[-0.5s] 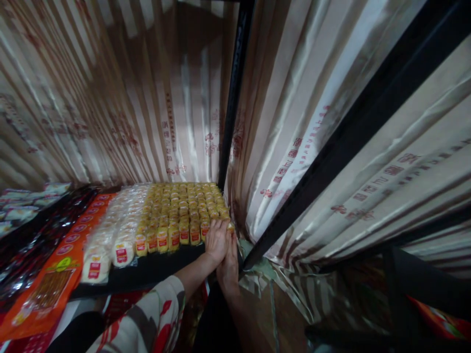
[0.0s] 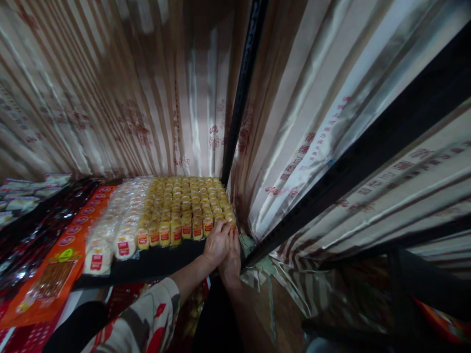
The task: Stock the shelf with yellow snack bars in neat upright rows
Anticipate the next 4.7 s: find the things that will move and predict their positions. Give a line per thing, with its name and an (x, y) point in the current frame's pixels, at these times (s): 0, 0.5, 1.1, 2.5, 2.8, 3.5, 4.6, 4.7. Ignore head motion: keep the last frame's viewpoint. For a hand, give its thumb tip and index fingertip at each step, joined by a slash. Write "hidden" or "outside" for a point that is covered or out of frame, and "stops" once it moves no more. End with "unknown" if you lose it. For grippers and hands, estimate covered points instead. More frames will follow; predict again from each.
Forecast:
left hand: (229, 235)/(235, 225) (225, 242)/(233, 233) (217, 257)/(227, 249) unknown
right hand: (222, 245)/(221, 230) (229, 244)/(234, 229) (229, 246)/(233, 230) unknown

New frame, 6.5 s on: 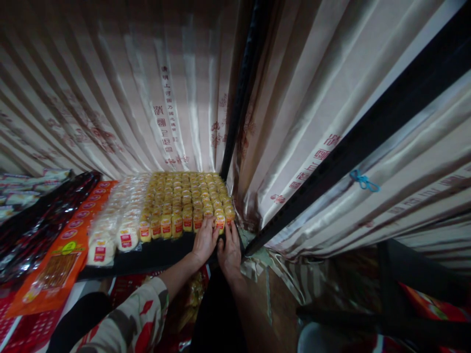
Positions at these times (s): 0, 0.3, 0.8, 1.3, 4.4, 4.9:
left hand: (216, 228)/(218, 220) (214, 234)/(217, 228) stops

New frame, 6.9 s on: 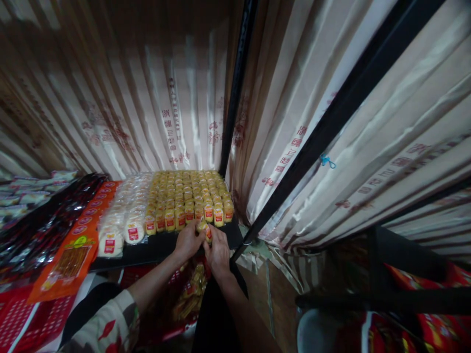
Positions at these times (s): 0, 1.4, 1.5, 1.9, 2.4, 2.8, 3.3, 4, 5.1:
yellow snack bar with red label: (205, 230) (209, 218) stops
left hand: (202, 231)/(200, 221) (206, 216)/(208, 209) (207, 218)/(209, 213) (207, 232)/(212, 224) (207, 234)/(213, 223) (209, 235)/(214, 222) (208, 238)/(216, 225) (216, 236)/(223, 222) (216, 238)/(222, 222)
right hand: (207, 239)/(209, 224) (220, 231)/(220, 217) (219, 231)/(220, 217) (220, 231)/(220, 217) (220, 231)/(220, 217) (219, 231)/(220, 217) (226, 230)/(231, 217) (228, 214)/(233, 206) (227, 205)/(232, 198)

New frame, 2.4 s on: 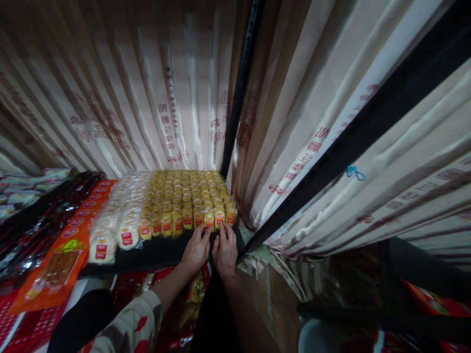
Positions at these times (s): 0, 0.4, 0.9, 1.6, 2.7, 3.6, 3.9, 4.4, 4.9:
left hand: (206, 240)/(213, 228) (207, 242)/(214, 228) (207, 246)/(215, 231) (216, 243)/(223, 228) (216, 245)/(222, 228) (215, 245)/(222, 230) stops
right hand: (220, 238)/(220, 222) (219, 238)/(220, 222) (227, 238)/(232, 223) (229, 220)/(235, 210) (229, 210)/(234, 202) (224, 197)/(227, 193) (221, 195)/(226, 189) stops

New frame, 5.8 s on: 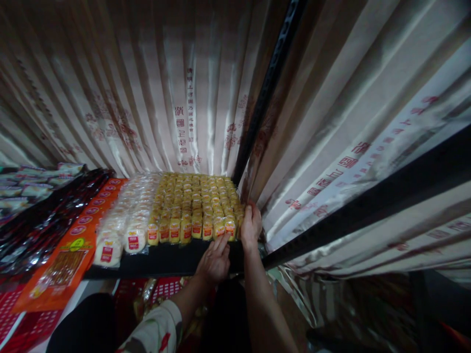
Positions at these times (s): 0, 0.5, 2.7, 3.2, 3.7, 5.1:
yellow snack bar with red label: hidden hidden hidden hidden (169, 291) (188, 283)
right hand: (251, 207)/(250, 201) (246, 240)/(249, 228) unknown

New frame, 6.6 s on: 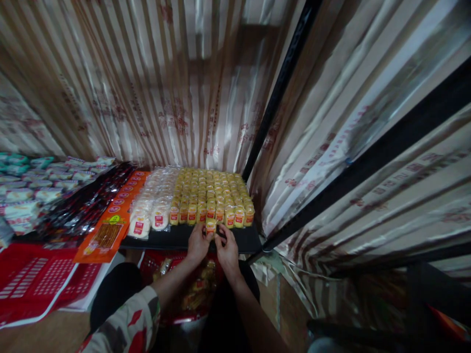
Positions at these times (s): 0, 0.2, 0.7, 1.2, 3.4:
right hand: (217, 236)/(218, 226) (214, 238)/(213, 226) (214, 237)/(214, 226) (215, 237)/(213, 224) (197, 260)/(197, 259)

